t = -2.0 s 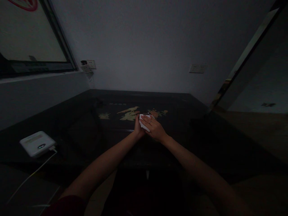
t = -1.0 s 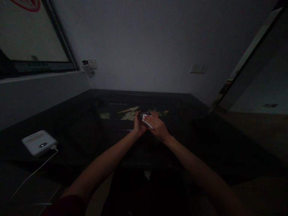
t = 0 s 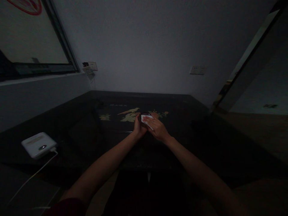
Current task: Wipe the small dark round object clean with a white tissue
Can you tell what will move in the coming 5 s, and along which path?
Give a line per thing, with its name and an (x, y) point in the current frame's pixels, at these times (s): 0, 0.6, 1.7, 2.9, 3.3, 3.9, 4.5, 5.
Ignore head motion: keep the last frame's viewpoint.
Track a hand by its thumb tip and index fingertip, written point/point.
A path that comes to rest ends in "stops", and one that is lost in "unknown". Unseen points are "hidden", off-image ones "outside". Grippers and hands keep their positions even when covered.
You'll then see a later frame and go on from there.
white tissue: (147, 121) (150, 118) (150, 118) (147, 123) (145, 121) (146, 119) (149, 118) (151, 117)
right hand: (147, 127)/(141, 121) (151, 123)/(146, 116) (151, 124)/(145, 116) (147, 129)/(141, 123) (146, 128)/(138, 120) (147, 126)/(140, 117) (151, 124)/(145, 116) (152, 122)/(147, 114)

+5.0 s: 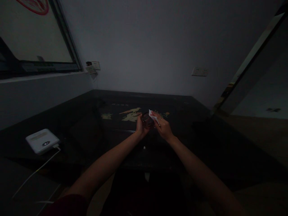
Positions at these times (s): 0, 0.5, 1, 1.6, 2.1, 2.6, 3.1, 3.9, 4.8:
small dark round object: (148, 121) (142, 117) (144, 119) (146, 120) (149, 120) (151, 120) (153, 121) (158, 125) (157, 126)
white tissue: (153, 116) (150, 119) (151, 121) (152, 117) (150, 119) (159, 117) (174, 119) (172, 121) (170, 118)
left hand: (142, 115)/(149, 115) (139, 114)/(143, 112) (146, 117)/(151, 116) (142, 115)/(147, 115) (144, 115)/(149, 115) (145, 114)/(153, 115) (147, 115)/(154, 116) (156, 121)/(157, 119) (158, 122)/(157, 119)
right hand: (154, 121)/(149, 114) (150, 127)/(144, 118) (148, 127)/(142, 119) (152, 122)/(149, 113) (148, 126)/(143, 117) (159, 116)/(156, 115) (177, 117)/(177, 114) (178, 124)/(176, 120) (173, 116)/(170, 114)

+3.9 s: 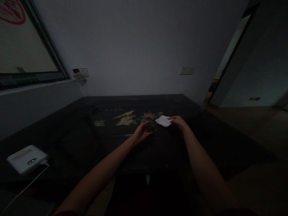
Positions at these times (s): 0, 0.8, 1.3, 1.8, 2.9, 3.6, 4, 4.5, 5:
small dark round object: (150, 126) (149, 127) (150, 127) (151, 126) (156, 126) (166, 127) (172, 128) (174, 129) (174, 130)
left hand: (148, 122)/(149, 120) (150, 123)/(149, 120) (154, 125)/(152, 121) (155, 126)/(153, 121) (162, 130)/(159, 122) (173, 135)/(167, 122) (178, 137)/(170, 121) (178, 139)/(173, 125) (179, 139)/(173, 125)
right hand: (171, 123)/(168, 119) (165, 115)/(163, 114) (157, 119)/(157, 115) (161, 113)/(164, 113) (168, 115)/(170, 114) (162, 120)/(162, 115) (175, 120)/(172, 119) (174, 135)/(171, 124) (175, 136)/(171, 125)

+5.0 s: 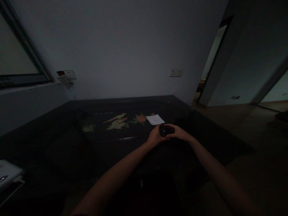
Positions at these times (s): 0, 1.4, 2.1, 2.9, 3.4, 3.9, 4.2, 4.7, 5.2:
small dark round object: (166, 130) (164, 131) (164, 131) (162, 126) (159, 120) stops
white tissue: (156, 120) (156, 120) (156, 119) (157, 119) (173, 113) (167, 135) (169, 134) (165, 134) (165, 134)
left hand: (170, 140)/(164, 126) (154, 128)/(153, 123) (148, 129)/(151, 124) (165, 134)/(160, 121) (161, 126)/(158, 116) (161, 122)/(156, 113) (163, 133)/(164, 127) (166, 138)/(165, 133) (165, 139)/(166, 132)
right hand: (166, 137)/(163, 126) (164, 122)/(162, 119) (164, 116)/(162, 114) (165, 119)/(161, 115) (182, 117)/(179, 110) (175, 138)/(170, 130) (175, 137)/(171, 129) (172, 133)/(168, 131) (167, 134)/(165, 128)

